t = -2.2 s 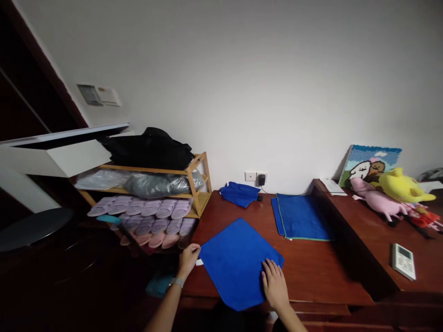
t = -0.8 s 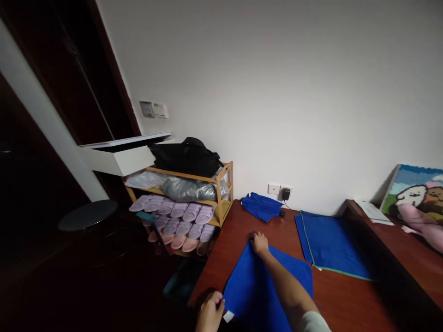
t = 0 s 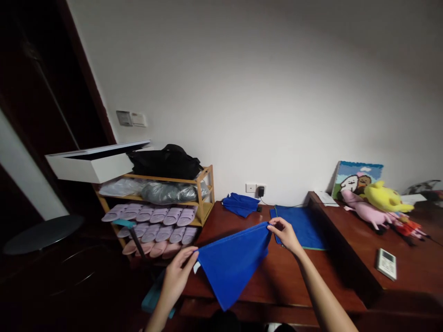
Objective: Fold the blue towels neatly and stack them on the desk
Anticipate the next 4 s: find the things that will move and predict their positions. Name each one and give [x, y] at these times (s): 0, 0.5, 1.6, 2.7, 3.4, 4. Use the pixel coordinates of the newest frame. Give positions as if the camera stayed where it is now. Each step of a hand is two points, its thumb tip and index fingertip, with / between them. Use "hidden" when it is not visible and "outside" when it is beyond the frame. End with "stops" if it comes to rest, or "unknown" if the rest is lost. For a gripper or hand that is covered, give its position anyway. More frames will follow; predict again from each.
blue towel with white tag: [233, 263] [269, 285] [274, 266] [249, 250] [240, 251] [243, 255]
left hand: [197, 254]/[196, 250] [218, 230]/[215, 222] [229, 225]/[225, 220] [216, 260]/[212, 263] [206, 277]/[207, 277] [206, 279]/[209, 279]
right hand: [269, 227]/[269, 224] [306, 234]/[303, 230] [318, 241]/[315, 236] [245, 213]/[243, 207] [269, 281]/[265, 270] [271, 268]/[269, 258]

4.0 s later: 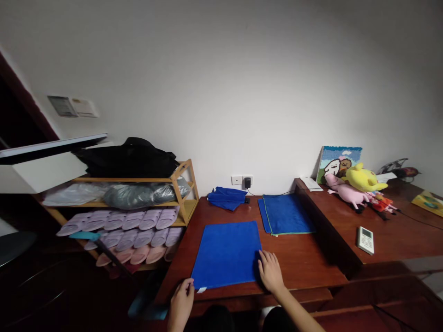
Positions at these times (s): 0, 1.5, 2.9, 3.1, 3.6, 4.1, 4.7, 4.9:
left hand: [190, 283]/[194, 281] [252, 237]/[252, 229] [220, 255]/[218, 244] [224, 260]/[221, 246] [254, 238]/[254, 226] [234, 237]/[232, 226] [221, 235]/[219, 225] [239, 250]/[239, 237]
right hand: [259, 260]/[257, 250] [253, 234]/[255, 226] stops

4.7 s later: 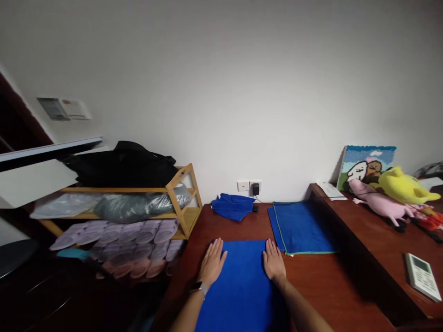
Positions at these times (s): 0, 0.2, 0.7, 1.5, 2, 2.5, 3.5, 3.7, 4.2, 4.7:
left hand: [227, 253]/[225, 240] [249, 275]/[249, 257] [265, 276]/[265, 259] [218, 274]/[211, 259] [218, 274]/[211, 259] [273, 288]/[271, 267] [217, 294]/[210, 274] [219, 291]/[213, 271] [281, 320]/[280, 292] [218, 320]/[213, 293]
right hand: [265, 251]/[267, 240] [267, 254]/[269, 242] [267, 274]/[269, 259] [267, 276]/[270, 260] [271, 282]/[275, 265] [269, 290]/[271, 271] [271, 298]/[275, 277] [274, 314]/[277, 291] [276, 318]/[274, 293] [275, 318]/[278, 294]

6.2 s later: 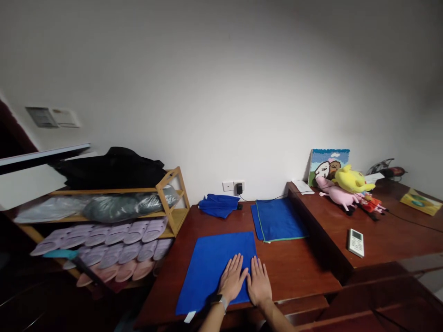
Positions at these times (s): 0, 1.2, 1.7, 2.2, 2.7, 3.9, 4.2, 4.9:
left hand: [246, 269]/[243, 255] [209, 274]/[203, 259] [248, 256]/[245, 244] [212, 256]/[207, 246] [209, 259]/[202, 249] [252, 246]/[251, 236] [234, 248]/[232, 237] [209, 249]/[206, 238]
right hand: [248, 272]/[252, 259] [249, 255]/[252, 244] stops

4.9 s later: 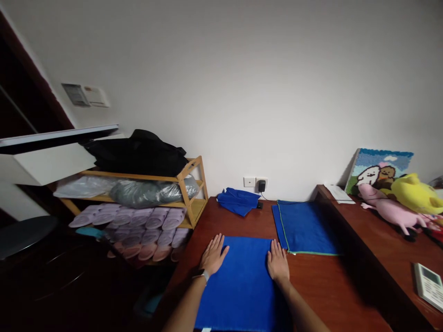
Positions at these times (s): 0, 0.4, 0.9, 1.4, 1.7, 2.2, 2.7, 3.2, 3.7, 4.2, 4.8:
left hand: [227, 247]/[224, 235] [227, 247]/[224, 235] [269, 257]/[268, 242] [240, 250]/[238, 237] [226, 247]/[223, 234] [227, 246]/[223, 234] [243, 255]/[240, 239] [246, 270]/[241, 253] [227, 266]/[221, 250] [251, 278]/[248, 258] [253, 280]/[249, 261]
right hand: [269, 252]/[273, 242] [269, 252]/[272, 241] [269, 253]/[271, 242] [269, 251]/[272, 241] [269, 252]/[273, 241] [269, 258]/[272, 245] [270, 263]/[274, 250] [270, 263]/[273, 250] [270, 262]/[273, 249] [272, 276]/[275, 262] [273, 276]/[275, 261]

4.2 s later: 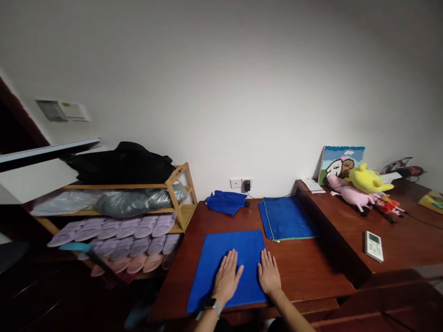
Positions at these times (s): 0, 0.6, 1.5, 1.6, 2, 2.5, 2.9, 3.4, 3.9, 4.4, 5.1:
left hand: [240, 268]/[237, 251] [242, 270]/[239, 254] [216, 271]/[210, 257] [215, 270]/[209, 256] [264, 279]/[262, 262] [210, 285]/[208, 268] [210, 286]/[207, 269] [194, 282]/[192, 269] [256, 286]/[255, 267] [225, 284]/[219, 268] [208, 288]/[203, 269]
right hand: [259, 264]/[262, 252] [259, 264]/[261, 251] [259, 277]/[263, 262] [259, 277]/[263, 262] [258, 281]/[258, 263] [259, 278]/[262, 263] [261, 280]/[264, 265] unknown

